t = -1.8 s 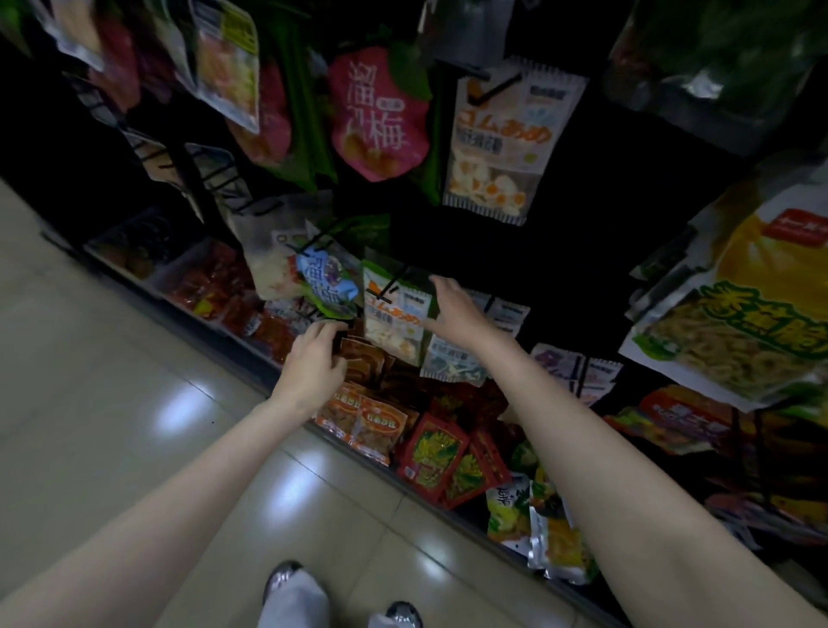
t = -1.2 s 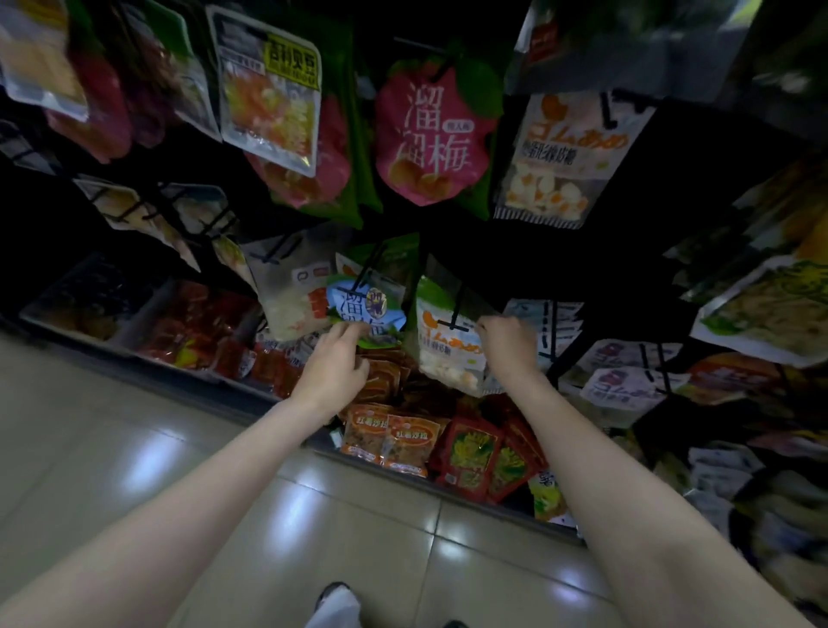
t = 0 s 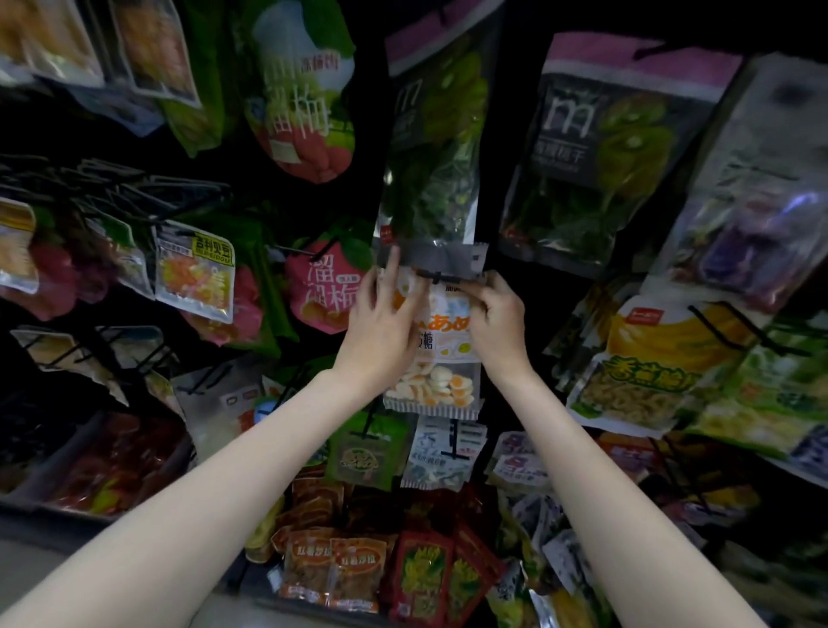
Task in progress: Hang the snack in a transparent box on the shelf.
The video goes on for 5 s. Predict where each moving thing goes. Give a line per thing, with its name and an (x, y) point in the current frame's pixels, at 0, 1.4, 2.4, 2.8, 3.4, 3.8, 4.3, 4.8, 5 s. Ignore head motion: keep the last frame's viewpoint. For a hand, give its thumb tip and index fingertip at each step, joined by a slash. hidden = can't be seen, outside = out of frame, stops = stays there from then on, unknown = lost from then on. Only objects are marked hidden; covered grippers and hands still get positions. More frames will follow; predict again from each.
white and orange gummy candy bag: (437, 347) hidden hidden hidden (446, 313) stops
gray dried kiwi bag with pink top: hidden outside outside outside (783, 528) (646, 313) (723, 170) (676, 180) (676, 190)
left hand: (411, 322)/(422, 273) outside outside outside (709, 390)/(686, 395) (577, 165)/(568, 178) (607, 77)/(610, 18) (690, 103)/(739, 12) (705, 102)/(713, 45)
right hand: (469, 298)/(450, 279) outside outside outside (827, 406)/outside (685, 256)/(697, 198) (781, 105)/(787, 37) (771, 95)/(781, 38) (775, 96)/(783, 44)

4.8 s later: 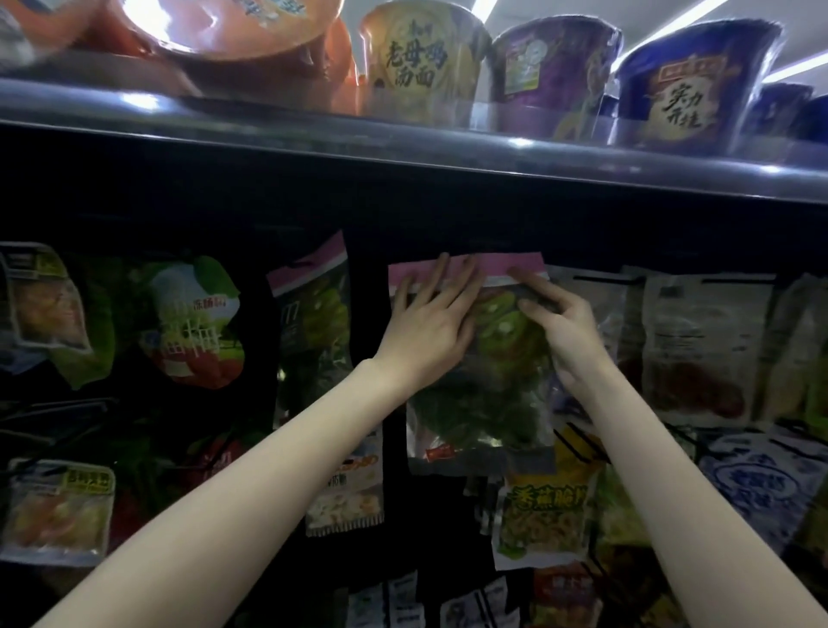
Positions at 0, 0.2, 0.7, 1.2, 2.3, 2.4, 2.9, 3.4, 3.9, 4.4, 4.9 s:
gray dried kiwi bag with pink top: (476, 365) (479, 371) (489, 379) (491, 365) (424, 336) (424, 336) (424, 336) hidden hidden hidden hidden
gray dried kiwi bag with pink top: (312, 330) (312, 330) (312, 330) (312, 330) (312, 330) (308, 345) (303, 385) (392, 409) (473, 379) (467, 370) (451, 341)
left hand: (473, 312)/(481, 264) (480, 312)/(477, 276) (482, 325)/(480, 289) (471, 312)/(473, 273) (254, 401)/(257, 344) (233, 407)/(239, 348) (261, 391)/(227, 314) (375, 427)/(335, 320) (458, 340)/(459, 274) (473, 325)/(472, 280) (380, 399)/(387, 361)
right hand: (518, 301)/(510, 272) (521, 300)/(513, 274) (525, 314)/(521, 284) (522, 302)/(519, 270) (325, 360)/(364, 303) (317, 354)/(358, 296) (352, 381)/(382, 293) (407, 409)/(441, 317) (491, 374)/(540, 304) (484, 367)/(521, 308) (480, 378)/(499, 323)

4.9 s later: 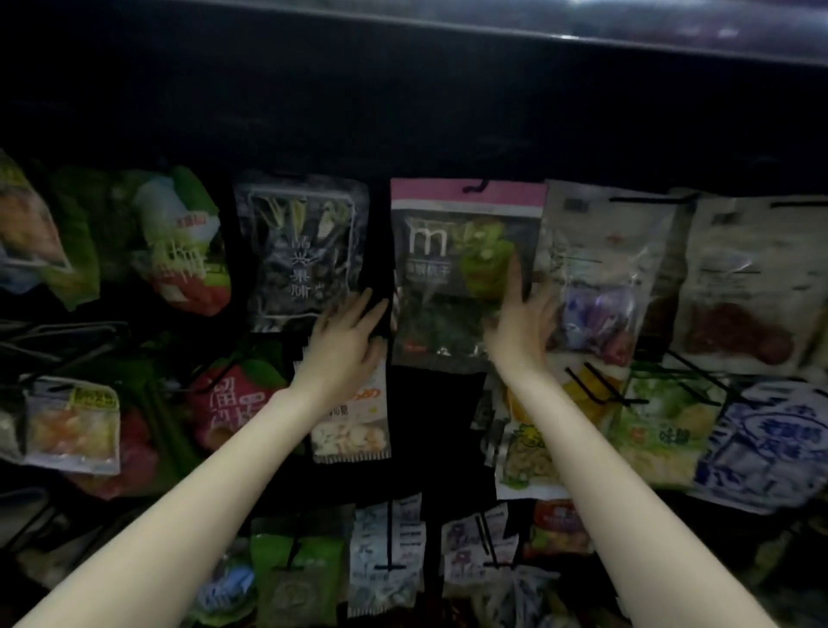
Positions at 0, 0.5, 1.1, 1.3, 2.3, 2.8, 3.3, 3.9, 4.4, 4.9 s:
pink plum snack pouch: (233, 404) (233, 404) (233, 404) (217, 404) (229, 467) (205, 416) (220, 389) (269, 281) (249, 272) (256, 246)
left hand: (379, 331)/(387, 291) (299, 401)/(308, 372) (93, 448)/(122, 403) (50, 439)/(92, 399) (99, 428)/(121, 392) (71, 367)/(59, 332) (52, 334)/(61, 302) (12, 257)/(6, 197) (25, 246)/(22, 185) (102, 444)/(124, 405)
right hand: (490, 311)/(515, 250) (374, 389)/(382, 346) (225, 397)/(239, 347) (238, 380)/(245, 364) (210, 408)/(217, 403) (166, 331)/(147, 322) (91, 359)/(107, 307) (123, 232)/(127, 171) (97, 215)/(109, 147) (217, 363)/(228, 335)

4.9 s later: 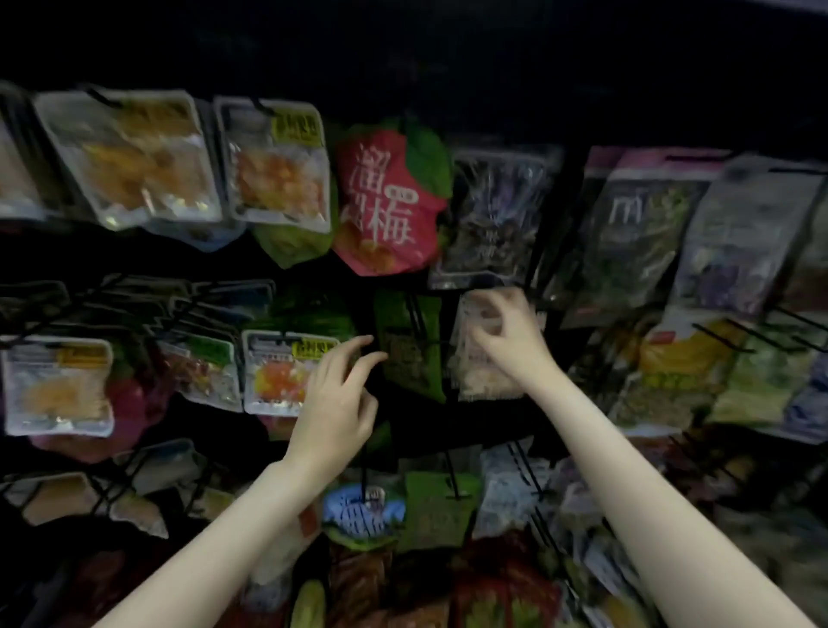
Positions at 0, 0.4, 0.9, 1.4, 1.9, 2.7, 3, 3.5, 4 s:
green snack bag: (440, 505) (440, 505) (440, 509) (480, 505) (420, 406) (405, 370) stops
left hand: (368, 390)/(383, 355) (382, 491)/(392, 451) (374, 550)/(378, 503) (442, 471)/(438, 441) (425, 393)/(410, 347) (445, 473)/(446, 429) (465, 528)/(468, 486) (357, 578)/(353, 532) (285, 588)/(293, 545)
right hand: (464, 317)/(462, 292) (482, 486)/(475, 456) (473, 497)/(462, 473) (495, 448)/(481, 433) (453, 369)/(428, 348) (550, 442)/(526, 425) (560, 521)/(538, 488) (410, 528)/(396, 489) (383, 503)/(379, 493)

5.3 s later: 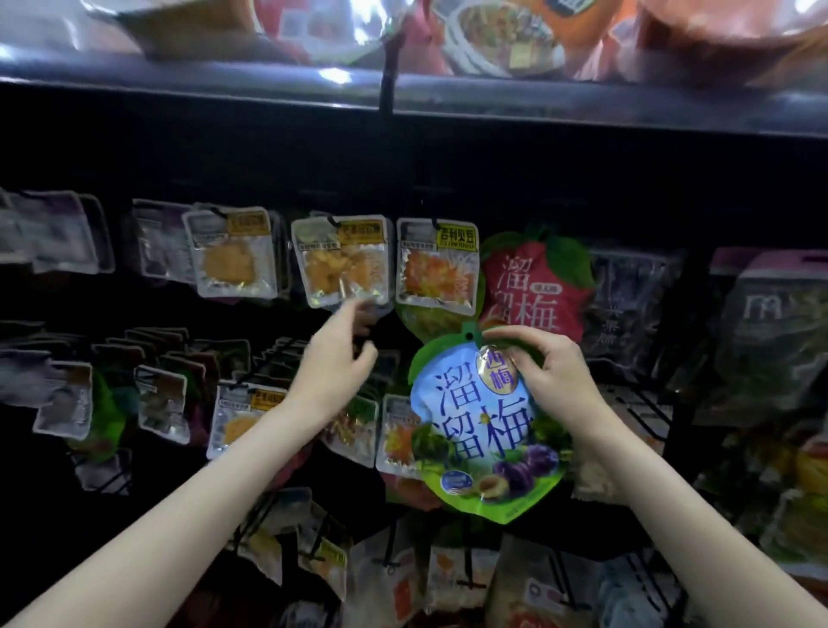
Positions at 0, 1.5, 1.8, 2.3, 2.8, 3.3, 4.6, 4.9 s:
blue and green plum snack pouch: (485, 425) (467, 485) (521, 381) (544, 309) (546, 313) (545, 313) (532, 314) (532, 314)
left hand: (375, 335)/(375, 294) (366, 370)/(388, 348) (435, 319)/(452, 285) (526, 271)/(538, 236) (550, 233)/(549, 217) (535, 224)/(538, 220) (461, 449)/(478, 419) (435, 551)/(447, 527)
right hand: (507, 347)/(481, 334) (507, 416)/(476, 391) (580, 319)/(549, 291) (579, 252)/(557, 227) (592, 257)/(565, 226) (587, 251)/(558, 224) (527, 471)/(551, 450) (497, 567)/(499, 533)

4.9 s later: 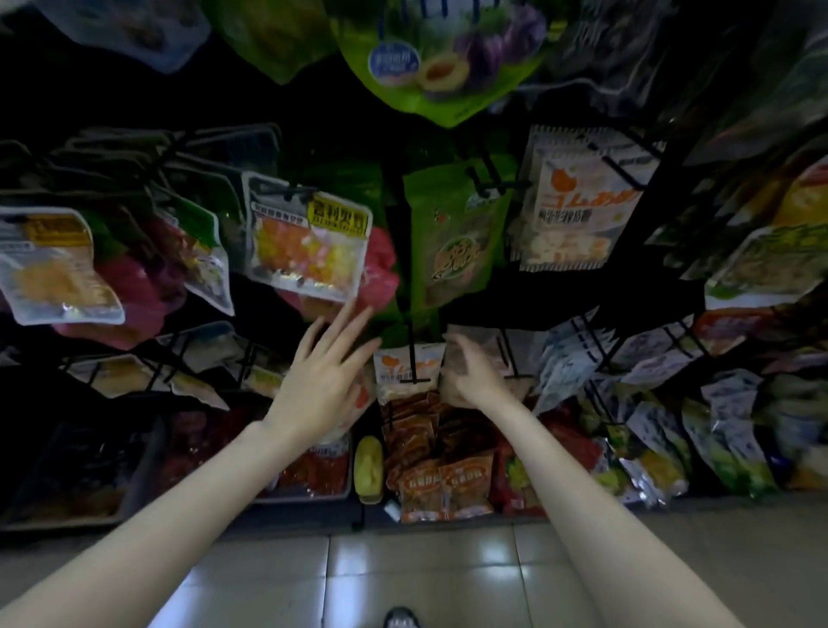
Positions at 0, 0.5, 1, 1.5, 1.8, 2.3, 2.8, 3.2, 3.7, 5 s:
white and orange gummy candy bag: (409, 370) (409, 375) (454, 424) (571, 295) (599, 274) (557, 220) (588, 212) stops
green snack bag: (408, 329) (408, 329) (408, 329) (408, 329) (408, 329) (408, 329) (408, 329) (408, 329) (408, 385) (478, 270)
left hand: (361, 372)/(376, 343) (338, 402)/(347, 354) (432, 423)/(441, 349) (565, 249)/(594, 181) (608, 234)/(643, 164) (527, 278)/(537, 230) (367, 415)/(361, 374) (384, 364)/(375, 339) (379, 385)/(384, 380) (441, 222)/(459, 170)
right hand: (440, 364)/(441, 332) (437, 357)/(427, 356) (488, 376)/(480, 368) (632, 273)/(682, 215) (663, 242)/(687, 189) (616, 254)/(626, 199) (447, 364)/(434, 326) (434, 382)/(406, 342) (438, 379)/(419, 336) (519, 197)/(494, 179)

